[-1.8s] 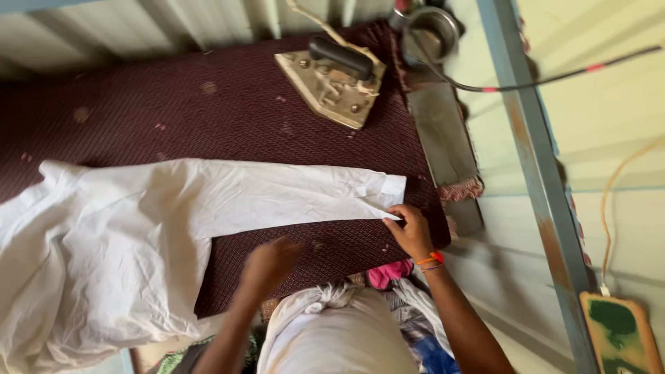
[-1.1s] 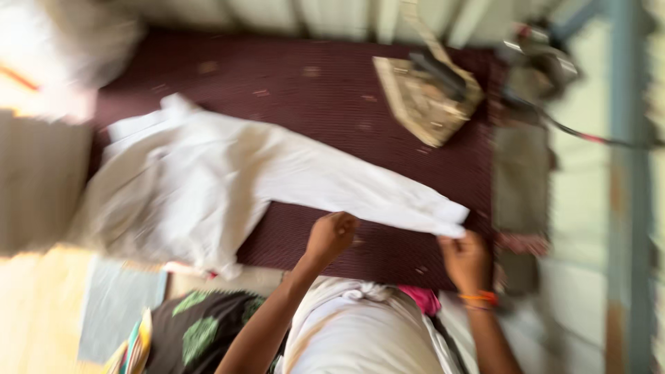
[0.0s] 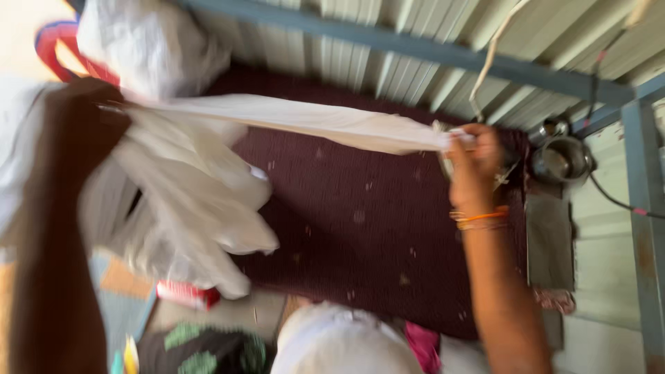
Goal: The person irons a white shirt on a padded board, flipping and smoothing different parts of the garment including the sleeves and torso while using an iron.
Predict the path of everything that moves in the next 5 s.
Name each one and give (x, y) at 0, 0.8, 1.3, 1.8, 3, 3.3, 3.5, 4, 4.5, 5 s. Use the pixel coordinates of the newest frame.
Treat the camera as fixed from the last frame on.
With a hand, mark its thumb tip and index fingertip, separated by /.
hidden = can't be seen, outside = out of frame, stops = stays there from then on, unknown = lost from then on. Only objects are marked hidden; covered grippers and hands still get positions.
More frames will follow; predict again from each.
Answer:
white long-sleeved shirt: (203, 161) (258, 198) (248, 202) (261, 198) (240, 190) stops
metal iron with black handle: (478, 161) (478, 161) (478, 161) (478, 161) (467, 155) (462, 168) (459, 199) (445, 267) (426, 237) (397, 243)
left hand: (116, 106)/(120, 101) (341, 262)/(337, 245) (299, 200)/(310, 191) (350, 216)/(349, 195) (357, 288)/(360, 302) (325, 244)/(336, 239) (330, 241)/(332, 240) (276, 235)/(285, 235) (351, 249)/(349, 243) (296, 197)/(294, 186)
right hand: (453, 139)/(460, 135) (423, 263)/(427, 257) (368, 241)/(382, 217) (457, 262)/(476, 243) (474, 139)/(481, 143) (479, 142)/(474, 153) (468, 169)/(467, 182) (445, 280)/(450, 263) (422, 231)/(429, 232) (391, 251)/(401, 240)

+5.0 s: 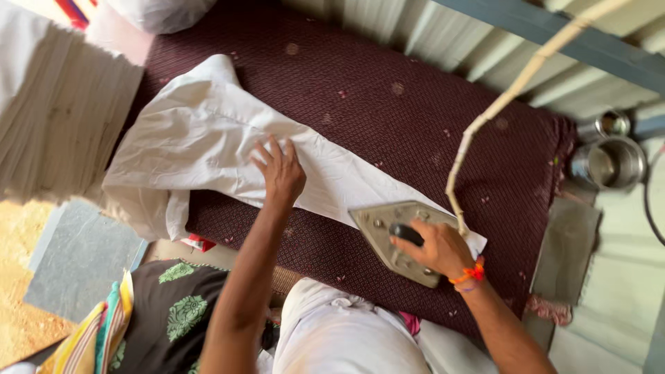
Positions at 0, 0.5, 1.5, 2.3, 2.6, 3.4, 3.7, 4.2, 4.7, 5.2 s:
metal iron with black handle: (403, 239) (383, 224) (337, 183) (304, 158) (308, 163) (308, 163) (308, 163) (302, 158) (367, 199) (446, 253)
left hand: (299, 162)/(298, 149) (357, 169)/(363, 158) (302, 126)/(299, 125) (260, 214)/(257, 209) (293, 265)/(289, 259) outside (369, 307)/(375, 298) (286, 233)/(277, 241) (276, 235)/(270, 240) (376, 191)/(367, 165)
right hand: (395, 242)/(407, 231) (373, 238)/(386, 228) (332, 185)/(348, 183) (324, 147)/(326, 154) (500, 199)/(500, 205) (445, 235)/(465, 212) (488, 244)/(506, 234) (315, 141)/(316, 142) (372, 169)/(371, 183) (450, 248)/(450, 250)

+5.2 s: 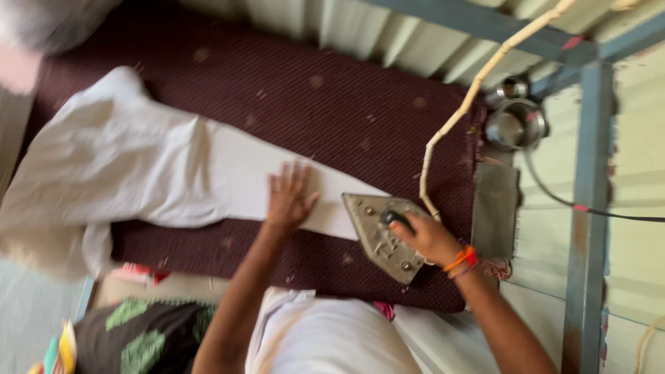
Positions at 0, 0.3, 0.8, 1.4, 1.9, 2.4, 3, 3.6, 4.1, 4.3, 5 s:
white long-sleeved shirt: (161, 166) (161, 166) (161, 166) (161, 166) (171, 167) (168, 121) (171, 177) stops
metal iron with black handle: (389, 232) (394, 229) (400, 188) (410, 123) (410, 123) (410, 123) (410, 123) (410, 123) (402, 121) (396, 128) (377, 247)
left hand: (316, 185)/(303, 161) (271, 165)/(251, 137) (269, 168)/(249, 138) (235, 273)/(234, 277) (246, 246)/(247, 239) (122, 34)/(136, 30) (192, 227)/(196, 221) (330, 204)/(317, 176) (329, 206)/(317, 180) (330, 205)/(319, 178) (322, 198)/(312, 176)
right hand: (392, 226)/(395, 228) (385, 234)/(386, 226) (401, 175)/(402, 173) (432, 243)/(456, 233) (411, 230)/(419, 232) (406, 260)/(402, 247) (412, 236)/(399, 215) (442, 192)/(466, 174) (404, 94)/(419, 99) (415, 94)/(410, 109) (370, 253)/(378, 235)

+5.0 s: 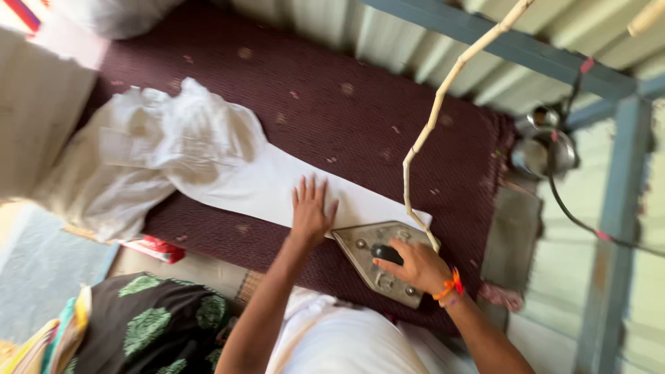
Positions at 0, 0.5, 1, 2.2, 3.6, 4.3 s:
metal iron with black handle: (387, 258) (322, 211) (278, 175) (290, 182) (376, 202) (406, 253)
left hand: (340, 203)/(332, 181) (262, 182)/(276, 163) (202, 205)/(199, 203) (292, 181)/(294, 170) (278, 185)/(251, 160) (275, 187)/(256, 163)
right hand: (379, 262)/(389, 246) (316, 204)/(332, 204) (284, 147)/(290, 164) (367, 218)/(389, 197) (400, 190)/(392, 192) (398, 269)/(410, 253)

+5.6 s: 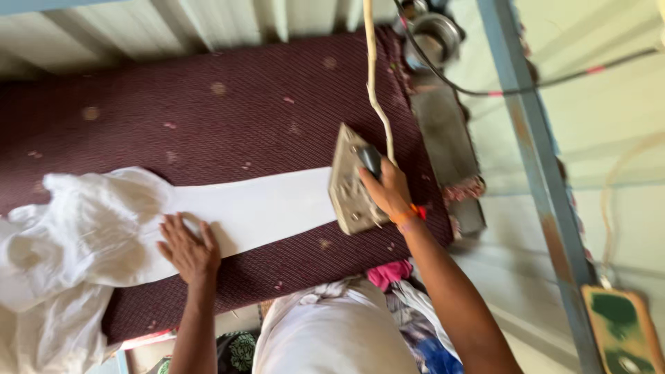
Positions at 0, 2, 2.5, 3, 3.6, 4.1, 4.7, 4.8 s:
white long-sleeved shirt: (109, 234) hidden outside (21, 165) (76, 247) (89, 235) (132, 210) (145, 205)
metal iron with black handle: (359, 180) (312, 79) stops
right hand: (362, 171)/(368, 165) (357, 174)/(326, 168) (268, 266)/(258, 215) (442, 142)/(445, 136) (274, 253)/(258, 220) (329, 241)/(319, 237) (318, 234)/(311, 231) (308, 234)/(300, 232)

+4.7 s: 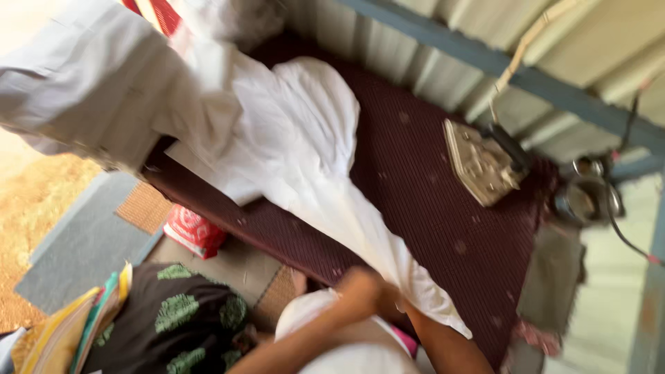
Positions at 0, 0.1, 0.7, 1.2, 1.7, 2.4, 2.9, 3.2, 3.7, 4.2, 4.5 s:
white long-sleeved shirt: (291, 151) (299, 154) (307, 219) (270, 116) (279, 157) (273, 129) (276, 136) (278, 146) (269, 142) stops
left hand: (397, 308)/(383, 302) (397, 309)/(388, 304) (181, 232)/(188, 230) (109, 64)/(116, 71) (277, 237)/(279, 246) (231, 153)/(243, 161) (257, 166)/(256, 176) (260, 191)/(251, 182) (264, 179)/(259, 155) (380, 261)/(377, 258) (380, 263)/(376, 254)
right hand: (389, 270)/(384, 263) (381, 263)/(376, 257) (414, 244)/(409, 240) (501, 259)/(492, 253) (457, 306)/(458, 309) (463, 278)/(468, 269) (456, 249)/(459, 249) (457, 277)/(460, 273) (353, 239)/(378, 209) (461, 265)/(470, 245) (452, 259)/(454, 254)

